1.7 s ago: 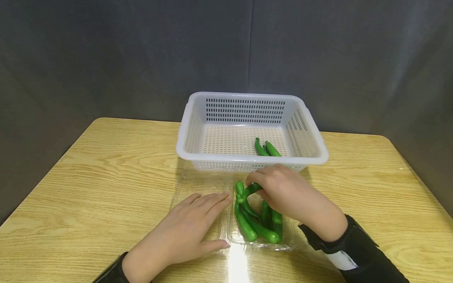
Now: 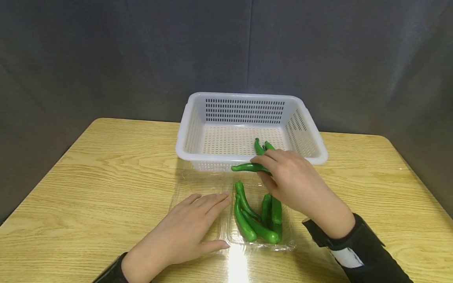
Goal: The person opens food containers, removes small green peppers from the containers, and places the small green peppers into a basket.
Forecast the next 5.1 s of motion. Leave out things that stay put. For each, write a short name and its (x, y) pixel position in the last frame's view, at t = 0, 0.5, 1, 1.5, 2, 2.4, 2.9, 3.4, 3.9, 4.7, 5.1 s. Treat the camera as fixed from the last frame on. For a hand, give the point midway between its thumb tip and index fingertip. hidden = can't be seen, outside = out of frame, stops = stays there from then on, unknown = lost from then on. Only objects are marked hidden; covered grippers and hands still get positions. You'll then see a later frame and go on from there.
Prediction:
small green pepper: (252, 167) (257, 160) (265, 152) (269, 148) (273, 147) (277, 145) (278, 150) hidden hidden hidden hidden
right hand: (255, 167) (260, 161) (267, 152) (271, 148) (276, 147) (280, 146) (279, 147) (278, 144) (265, 149) (254, 175) (256, 186)

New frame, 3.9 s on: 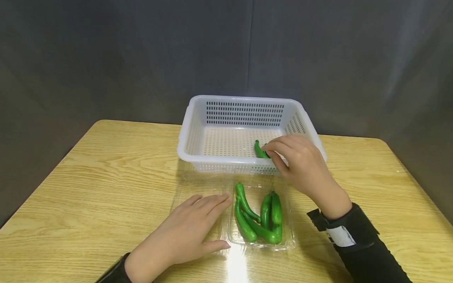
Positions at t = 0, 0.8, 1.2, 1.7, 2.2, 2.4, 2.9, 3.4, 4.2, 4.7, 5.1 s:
small green pepper: (277, 208) (277, 208) (277, 208) (277, 208) (277, 208) (276, 212) (274, 212) (270, 205) (272, 200) (272, 199) (273, 196)
right hand: (265, 151) (254, 176) (256, 187) (264, 208) (268, 216) (269, 217) (271, 217) (263, 207) (272, 198) (273, 195) (272, 189)

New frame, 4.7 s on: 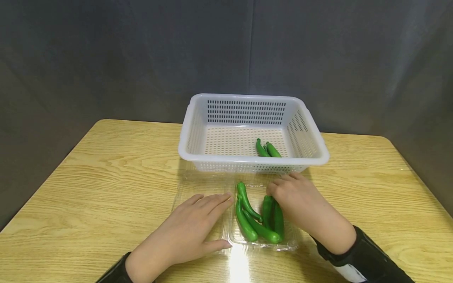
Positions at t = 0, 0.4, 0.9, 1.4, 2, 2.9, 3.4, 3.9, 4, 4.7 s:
small green pepper: (274, 199) (275, 196) (275, 189) (270, 174) (275, 165) (285, 155) (293, 154) (292, 153) (293, 153) (296, 154)
right hand: (275, 194) (274, 189) (274, 185) (271, 177) (276, 168) (285, 157) (287, 156) (288, 154) stops

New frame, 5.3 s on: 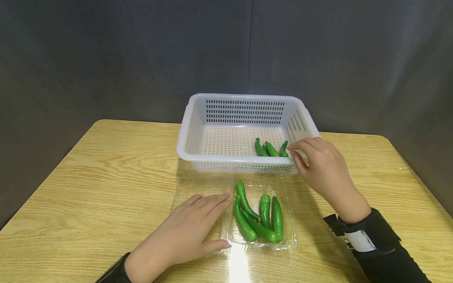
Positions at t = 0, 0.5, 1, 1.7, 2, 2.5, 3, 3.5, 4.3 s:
right hand: (289, 151) (287, 152) (283, 155) (273, 167) (265, 175) (259, 184) (257, 193) (252, 207) (251, 219)

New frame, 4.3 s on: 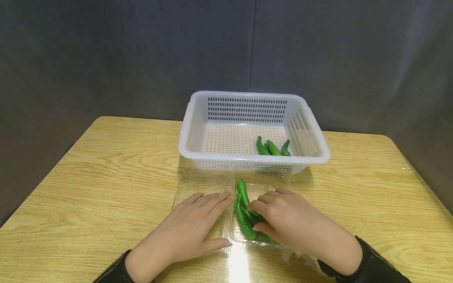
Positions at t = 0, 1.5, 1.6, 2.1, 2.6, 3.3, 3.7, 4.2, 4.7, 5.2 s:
long green pepper: (256, 222) (265, 222) (265, 222) (267, 223) (271, 219) (275, 208) (281, 197) (285, 189) (288, 180) (286, 165)
left hand: (233, 214) (242, 215) stops
right hand: (252, 218) (266, 227) (266, 227) (270, 226) (271, 216) (274, 200) (279, 192) (282, 184) (285, 177) (284, 164)

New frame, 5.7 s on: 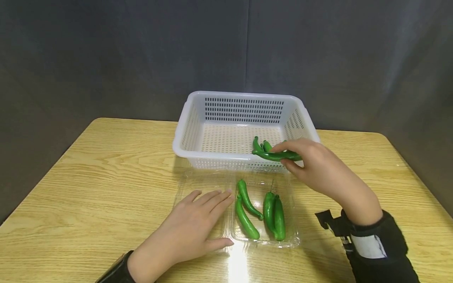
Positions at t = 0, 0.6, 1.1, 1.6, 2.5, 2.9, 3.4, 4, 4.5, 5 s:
long green pepper: (277, 156) (283, 150) (283, 149) (283, 147) (278, 149) stops
right hand: (276, 157) (280, 152) (282, 150) (284, 149) (280, 149) (276, 153) (265, 169) (263, 186) (265, 198) (264, 201)

